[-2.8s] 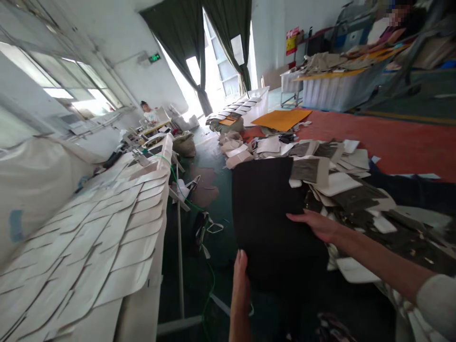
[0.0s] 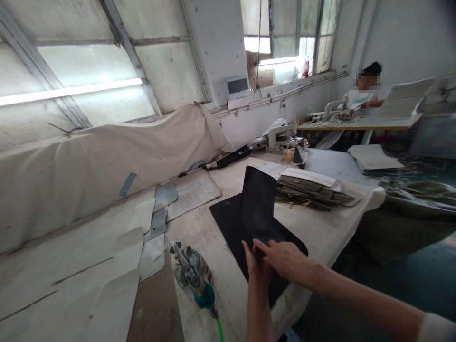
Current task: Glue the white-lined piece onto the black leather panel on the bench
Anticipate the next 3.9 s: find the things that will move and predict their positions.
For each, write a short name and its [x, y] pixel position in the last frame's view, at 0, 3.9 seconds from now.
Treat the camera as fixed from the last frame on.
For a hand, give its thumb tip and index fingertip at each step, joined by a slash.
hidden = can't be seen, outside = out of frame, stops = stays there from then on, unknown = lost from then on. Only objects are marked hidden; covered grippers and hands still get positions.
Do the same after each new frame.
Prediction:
black leather panel: [259, 209] [268, 199]
left hand: [244, 238]/[255, 237] [258, 209]/[261, 210]
right hand: [262, 261]/[254, 244] [283, 208]/[283, 209]

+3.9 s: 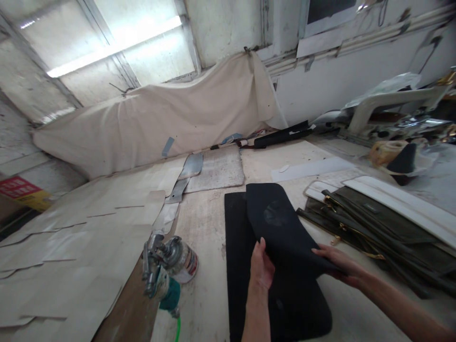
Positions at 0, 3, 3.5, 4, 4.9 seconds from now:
black leather panel: [284, 233] [305, 235] [267, 247] stops
white-lined olive bag piece: [399, 214] hidden [270, 215] [261, 229] [261, 235]
left hand: [263, 238]/[270, 235] [279, 272]/[281, 258] [225, 225]/[242, 220] [232, 236]/[229, 223] [247, 240]/[246, 231]

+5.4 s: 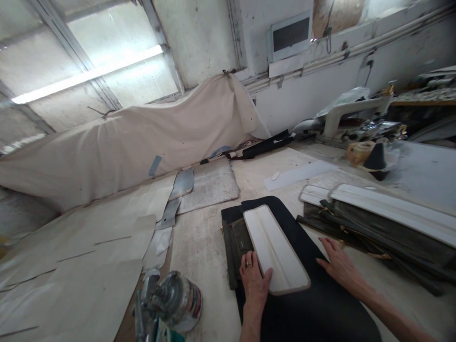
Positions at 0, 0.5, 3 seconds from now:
black leather panel: [310, 285] [313, 279] [297, 283]
left hand: [269, 269]/[254, 253] [269, 268]/[256, 253] [256, 276]/[244, 260]
right hand: [319, 255]/[319, 239] [318, 255]/[320, 254] [307, 255]/[307, 254]

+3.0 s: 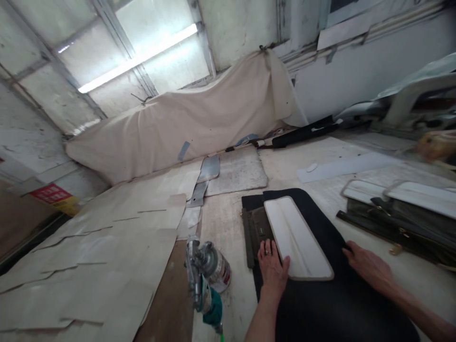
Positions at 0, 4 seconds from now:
black leather panel: [331, 276] [366, 262]
white paper strip: [346, 166] [303, 182]
left hand: [288, 259]/[274, 243] [295, 224]/[274, 212]
right hand: [348, 250]/[347, 249] [299, 196]/[297, 195]

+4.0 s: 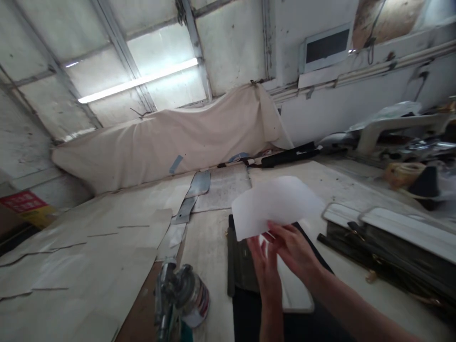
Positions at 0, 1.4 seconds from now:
white paper strip: [276, 205] [264, 298]
left hand: [268, 248]/[253, 233] [237, 247]/[233, 239]
right hand: [271, 220]/[270, 218] [283, 269]/[275, 248]

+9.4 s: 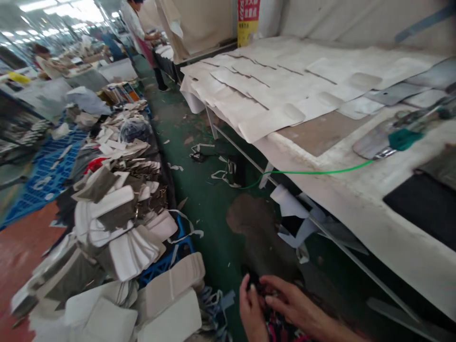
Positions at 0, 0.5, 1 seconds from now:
left hand: [251, 286]/[249, 280] [278, 275]/[264, 269] [278, 243]/[275, 244]
right hand: [269, 296]/[259, 281] [301, 272]/[298, 268] [294, 237]/[296, 233]

